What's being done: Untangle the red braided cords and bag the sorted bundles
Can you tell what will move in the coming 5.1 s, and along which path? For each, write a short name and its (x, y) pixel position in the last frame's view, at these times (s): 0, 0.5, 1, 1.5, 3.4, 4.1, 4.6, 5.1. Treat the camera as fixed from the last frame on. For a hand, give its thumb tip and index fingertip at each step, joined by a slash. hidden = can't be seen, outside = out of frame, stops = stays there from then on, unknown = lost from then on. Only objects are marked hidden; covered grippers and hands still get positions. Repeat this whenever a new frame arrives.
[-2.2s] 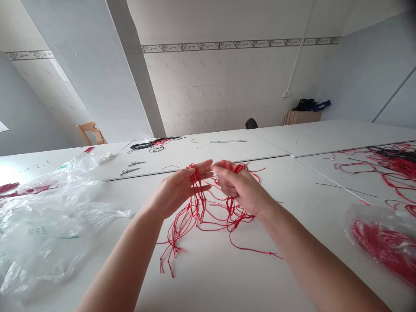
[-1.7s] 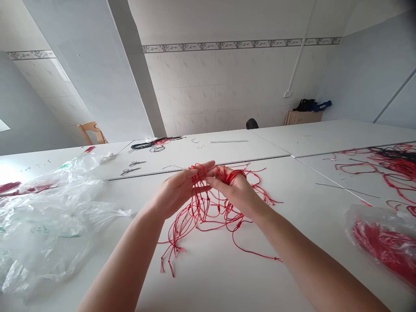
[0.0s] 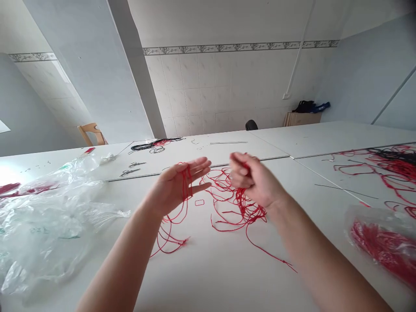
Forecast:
bundle of red cords: (246, 201) (227, 196) (254, 187) (246, 208) (244, 233) (288, 205) (227, 204) (221, 209)
left hand: (188, 164)/(205, 159) (199, 168)/(219, 165) (190, 163)/(210, 159) (192, 162)/(212, 160) (227, 190)/(275, 227) (251, 237)/(249, 251) (196, 220)/(187, 240) (188, 222)/(188, 241)
right hand: (234, 154)/(235, 161) (204, 184)/(206, 188) (262, 140)/(266, 145) (227, 159)/(224, 172) (269, 137)/(252, 180) outside/(384, 162) (276, 172)/(283, 183) (259, 177)/(266, 182)

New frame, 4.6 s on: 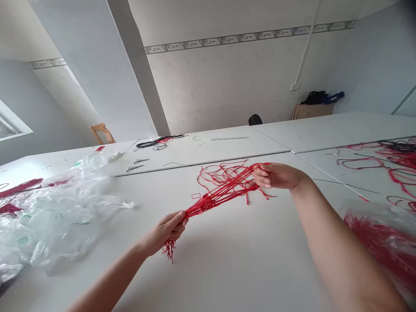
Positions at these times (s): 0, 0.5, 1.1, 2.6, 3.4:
bundle of red cords: (214, 198) (213, 202) (210, 214) (204, 229) (231, 196)
translucent plastic bag: hidden hidden hidden (67, 211) (198, 190)
left hand: (186, 212)/(179, 229) (181, 214)/(181, 231) (192, 234)/(195, 244) (73, 224)/(76, 212) (166, 182)/(166, 154)
right hand: (261, 168)/(268, 178) (251, 173)/(257, 177) (198, 232)/(201, 202) (198, 247)/(206, 256) (226, 191)/(236, 202)

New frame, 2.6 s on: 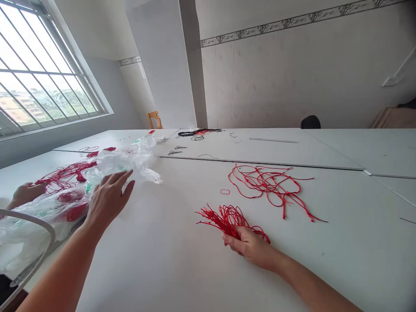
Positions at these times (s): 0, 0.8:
bundle of red cords: (231, 222) (268, 199)
translucent plastic bag: (130, 172) (234, 182)
left hand: (132, 183)/(135, 174) (208, 168)/(214, 140)
right hand: (222, 236)/(228, 247) (264, 192)/(273, 207)

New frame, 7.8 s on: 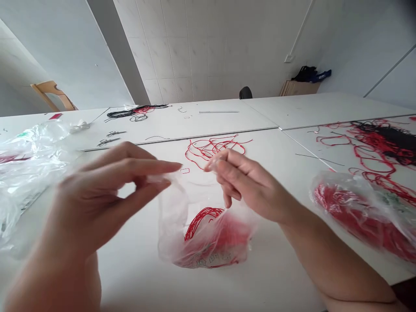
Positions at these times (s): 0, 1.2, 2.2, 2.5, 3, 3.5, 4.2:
bundle of red cords: (214, 234) (213, 222) (209, 205) (206, 199) (203, 201) stops
translucent plastic bag: (203, 225) (213, 210) (209, 197) (207, 193) (204, 197) (202, 198) (201, 197)
left hand: (174, 182)/(187, 165) (206, 179)/(209, 159) (185, 175)/(181, 180) (186, 174)/(187, 177) (177, 171)/(180, 172) (185, 172)/(188, 174) (184, 181)/(190, 181)
right hand: (219, 167)/(215, 180) (214, 152)/(206, 172) (232, 191)/(244, 192) (213, 175)/(216, 162) (190, 200)/(190, 181) (193, 191)/(192, 174) (230, 192)/(225, 194)

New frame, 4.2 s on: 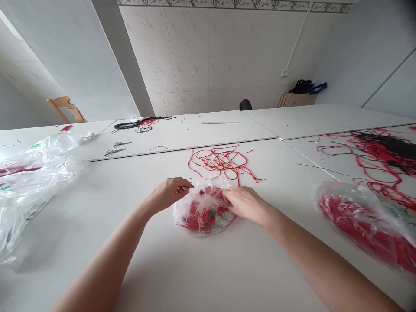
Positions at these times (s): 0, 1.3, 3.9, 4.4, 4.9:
bundle of red cords: (204, 213) (206, 210) (381, 214) (376, 217) (348, 205)
translucent plastic bag: (205, 208) (206, 206) (404, 212) (390, 219) (348, 196)
left hand: (188, 191)/(194, 191) (166, 178)/(169, 176) unknown
right hand: (234, 203)/(229, 204) (193, 228)/(189, 201) (351, 212)/(362, 193) (350, 213)/(365, 197) (322, 182)/(320, 167)

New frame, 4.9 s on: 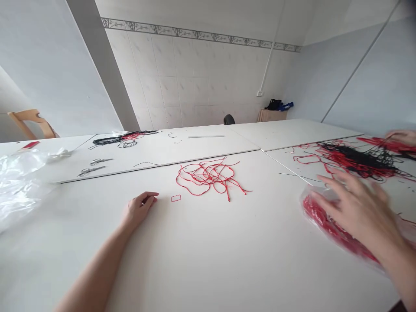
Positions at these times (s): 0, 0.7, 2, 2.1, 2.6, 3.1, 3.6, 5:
red braided cord loop: hidden (230, 172) (203, 197) (202, 197) (190, 208) (196, 209) (195, 206) (193, 207)
left hand: (152, 198)/(157, 197) (152, 198)/(157, 197) (188, 195)/(195, 192) (189, 195)/(196, 196) (187, 192)/(184, 202) (188, 195)/(188, 212) (186, 196)/(188, 203) (182, 201)/(187, 203)
right hand: (303, 193)/(299, 179) (232, 170)/(235, 169) (210, 159)/(216, 168) (209, 160)/(215, 168) (193, 190)/(189, 180) (200, 188)/(197, 191) (196, 190)/(195, 196) (193, 199)/(201, 208)

